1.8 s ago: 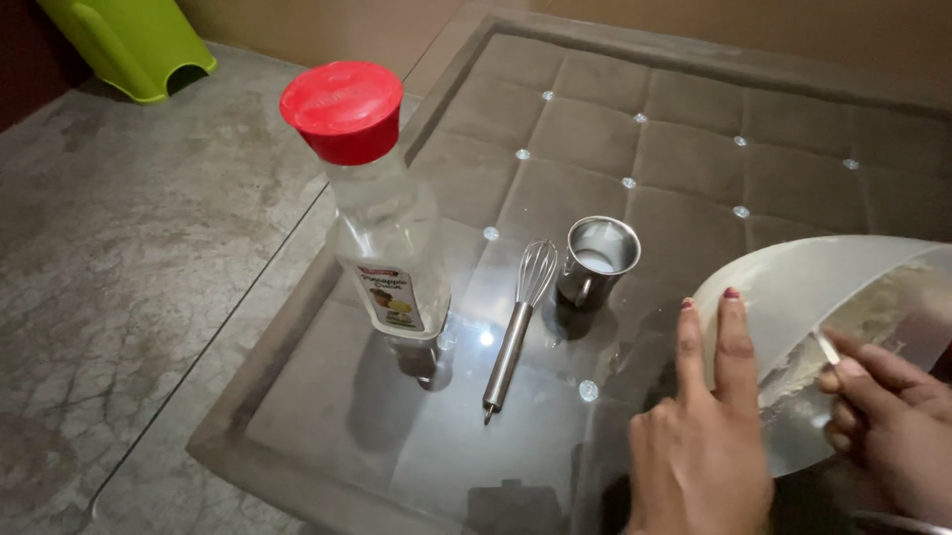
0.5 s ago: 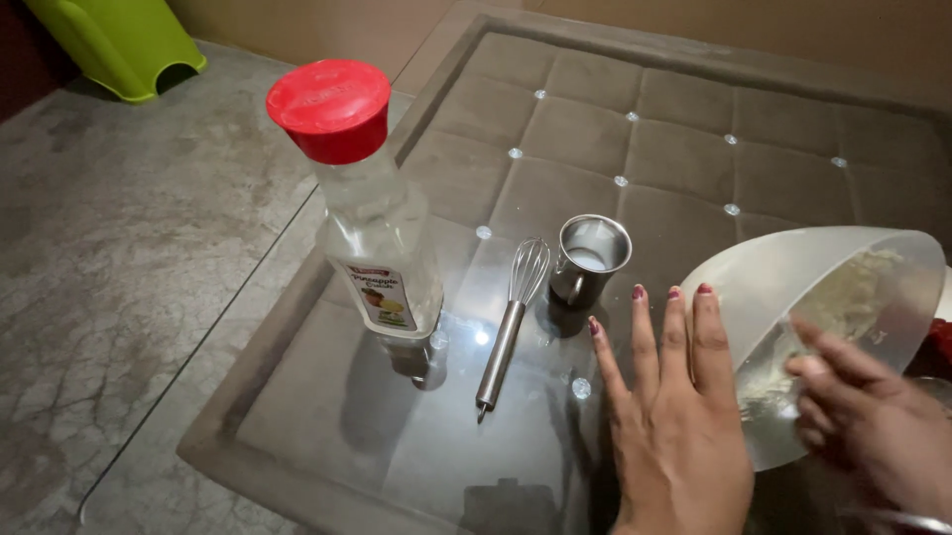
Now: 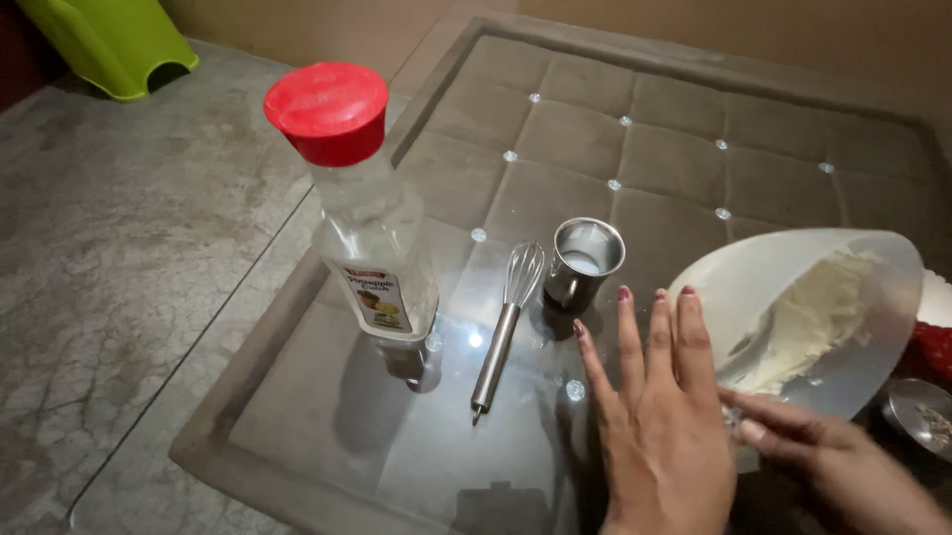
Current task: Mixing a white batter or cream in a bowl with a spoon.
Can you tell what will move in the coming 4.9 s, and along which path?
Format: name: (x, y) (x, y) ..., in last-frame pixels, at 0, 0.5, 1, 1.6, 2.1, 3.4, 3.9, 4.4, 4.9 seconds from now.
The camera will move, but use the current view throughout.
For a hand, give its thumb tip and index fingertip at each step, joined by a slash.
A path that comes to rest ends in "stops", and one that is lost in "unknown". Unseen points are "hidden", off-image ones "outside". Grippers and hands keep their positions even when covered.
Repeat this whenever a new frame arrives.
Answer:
translucent plastic mixing bowl: (796, 334) (798, 342) (796, 338) (788, 337) (808, 341) (824, 340) (809, 346) (817, 353) (813, 355)
metal spoon: (726, 407) (809, 401) (851, 325) (787, 343) (821, 378) (852, 305) (870, 388) (813, 359) (852, 355)
left hand: (732, 392)/(678, 287) (718, 381)/(693, 291) (711, 376)/(686, 289) (716, 373)/(688, 289) (702, 375)/(684, 283) (672, 356)/(679, 262) (684, 361)/(670, 271) (680, 364)/(674, 272) (679, 370)/(668, 276)
right hand: (747, 423)/(728, 400) (856, 455)/(843, 400) (846, 384)/(846, 335) (807, 364)/(780, 339) (845, 442)/(827, 398) (937, 334)/(882, 323) (909, 358)/(861, 379) (849, 361)/(817, 340) (905, 356)/(874, 343)

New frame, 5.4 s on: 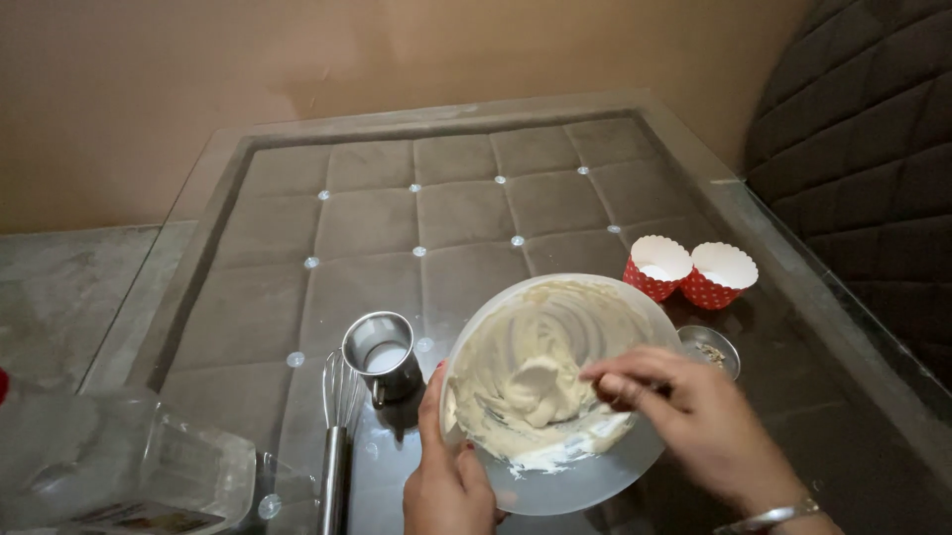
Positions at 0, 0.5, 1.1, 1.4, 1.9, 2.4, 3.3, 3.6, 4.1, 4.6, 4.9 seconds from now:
translucent plastic mixing bowl: (562, 392) (553, 386) (564, 387) (568, 389) (577, 396) (571, 390) (572, 384) (573, 383) (583, 385) stops
metal spoon: (577, 380) (575, 414) (545, 401) (603, 425) (600, 433) (577, 429) (590, 427) (603, 361) (620, 352) (603, 356) (592, 364)
left hand: (462, 453)/(434, 364) (461, 457)/(426, 368) (467, 454)/(431, 363) (469, 448)/(431, 358) (471, 449)/(442, 361) (474, 445)/(444, 363) (478, 455)/(439, 364) stops
right hand: (602, 381)/(582, 368) (608, 389)/(599, 394) (582, 413)/(583, 406) (629, 405)/(626, 397) (620, 421)/(617, 415) (605, 429)/(600, 418) (606, 433)/(605, 425) (613, 384)/(613, 365) (615, 372)/(613, 348) (600, 377)/(597, 350) (608, 394)/(604, 371)

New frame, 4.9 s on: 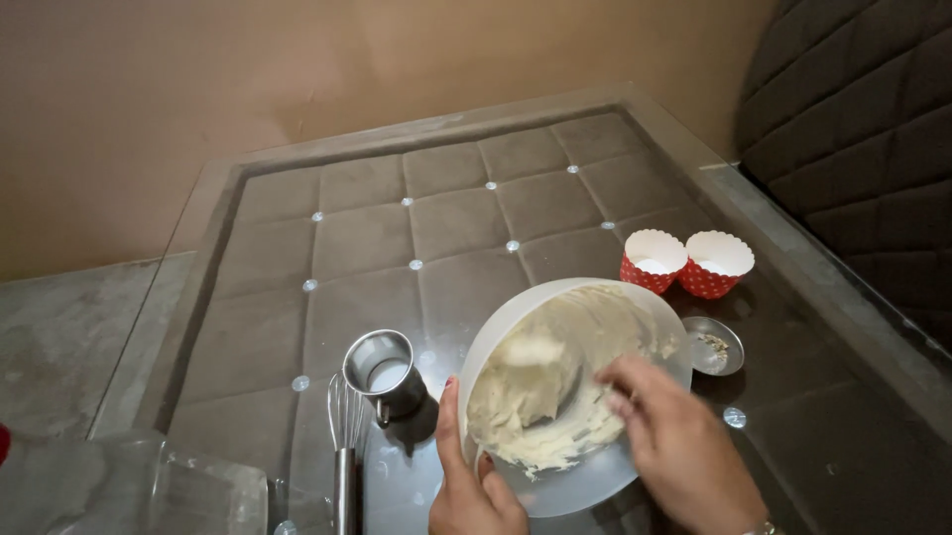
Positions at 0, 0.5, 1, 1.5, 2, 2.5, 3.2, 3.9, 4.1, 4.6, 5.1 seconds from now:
translucent plastic mixing bowl: (576, 397) (574, 393) (566, 387) (546, 381) (556, 381) (560, 386) (555, 381) stops
metal spoon: (586, 373) (639, 376) (537, 400) (575, 405) (572, 405) (565, 417) (596, 368) (597, 366) (602, 360) (592, 367) (589, 362)
left hand: (483, 466)/(441, 381) (482, 463)/(438, 380) (490, 467)/(433, 385) (479, 468)/(430, 399) (481, 465)/(432, 393) (481, 462)/(435, 391) (488, 464)/(447, 398) (489, 461)/(438, 397) stops
right hand: (603, 403)/(598, 379) (648, 395)/(642, 377) (554, 428)/(552, 420) (604, 415)/(599, 406) (595, 413)/(590, 410) (595, 418)/(589, 431) (615, 383)/(623, 378) (616, 380)/(623, 377) (619, 376)/(625, 376) (623, 380)/(623, 369) (620, 381)/(617, 364)

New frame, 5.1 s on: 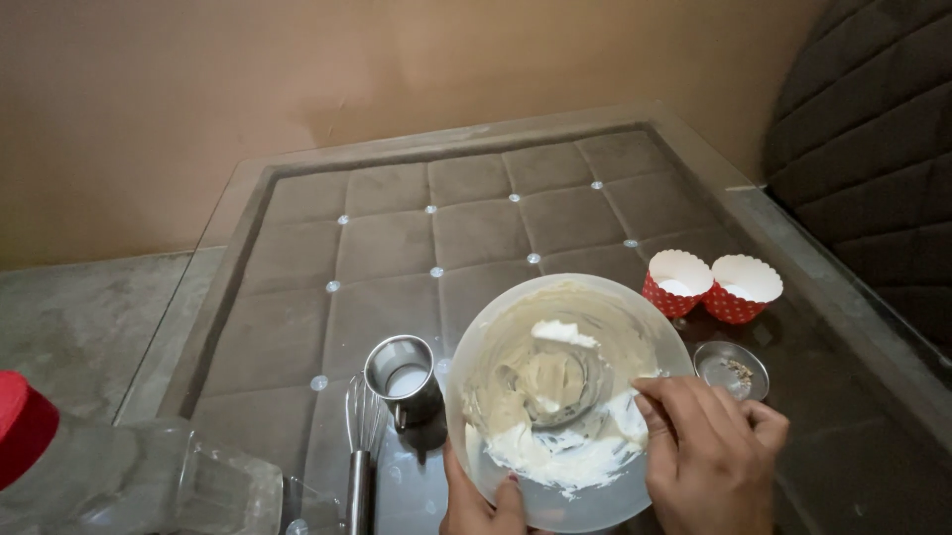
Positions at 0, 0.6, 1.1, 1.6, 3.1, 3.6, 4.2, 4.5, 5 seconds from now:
translucent plastic mixing bowl: (570, 403) (576, 392) (556, 366) stops
metal spoon: (613, 382) (597, 401) (587, 386) (566, 435) stops
small steel cup with handle: (403, 379) (403, 379) (403, 379) (403, 379) (406, 398) (367, 380) (506, 360) (532, 363) (548, 378)
left hand: (506, 478)/(456, 415) (519, 471)/(458, 406) (517, 432)/(442, 403) (507, 443)/(448, 390) (424, 445)/(437, 444) (390, 435)/(417, 442) (482, 434)/(505, 442) (517, 440)/(527, 433) (531, 440)/(530, 417)
right hand: (643, 403)/(641, 386) (625, 422)/(616, 385) (608, 406)/(624, 355) (594, 416)/(628, 353) (598, 422)/(625, 358) (622, 391)/(711, 330) (542, 437)/(579, 320) (563, 437)/(571, 348) (560, 427)/(583, 343)

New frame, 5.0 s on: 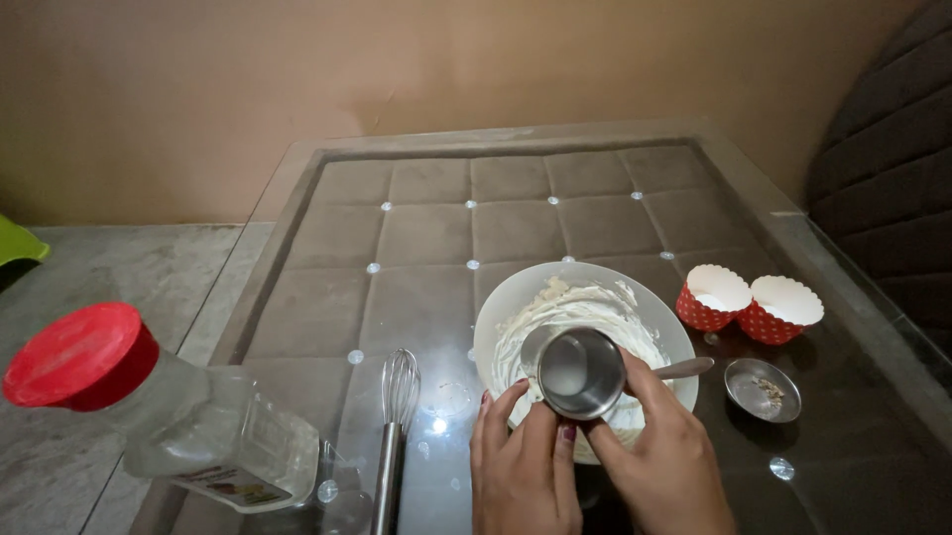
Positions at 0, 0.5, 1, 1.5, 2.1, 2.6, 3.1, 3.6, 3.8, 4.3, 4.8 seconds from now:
small steel cup with handle: (580, 373) (586, 378) (584, 373) (577, 357) (607, 362) (615, 361) (616, 365) (609, 366) stops
left hand: (563, 426)/(562, 406) (566, 429)/(567, 397) (564, 425)/(565, 414) (542, 405)/(562, 420) (540, 397)/(560, 397) (566, 404)/(550, 373) (580, 409)/(577, 394) (573, 411)/(570, 404) stops
right hand: (590, 419)/(619, 342) (575, 411)/(609, 325) (576, 420)/(610, 327) (580, 402)/(616, 315) (591, 402)/(632, 340) (597, 391)/(650, 337) (592, 390)/(659, 331) (588, 392)/(657, 312) (591, 393)/(657, 311) (590, 393)/(651, 317) (590, 394)/(644, 321)

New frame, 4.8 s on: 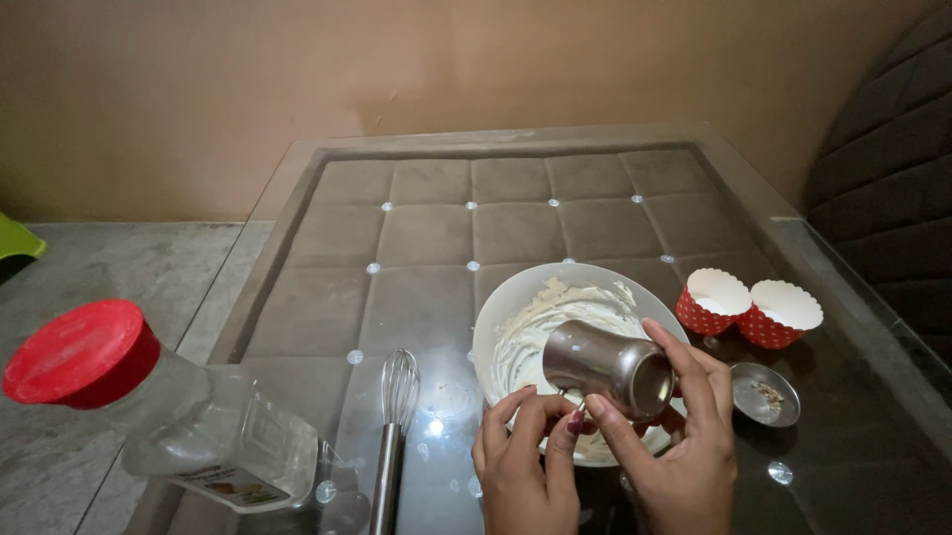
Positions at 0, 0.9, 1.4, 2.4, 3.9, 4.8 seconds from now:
small steel cup with handle: (607, 369) (604, 370) (603, 367) (586, 365) (632, 366) (619, 360)
left hand: (574, 420)/(571, 415) (576, 419)/(575, 412) (573, 419)/(574, 414) (557, 425)/(546, 396) (582, 418)/(569, 394) (588, 431)/(569, 392)
right hand: (594, 400)/(649, 326) (585, 405)/(671, 314) (591, 405)/(649, 329) (573, 422)/(629, 319) (616, 392)/(722, 318) (611, 399)/(706, 317)

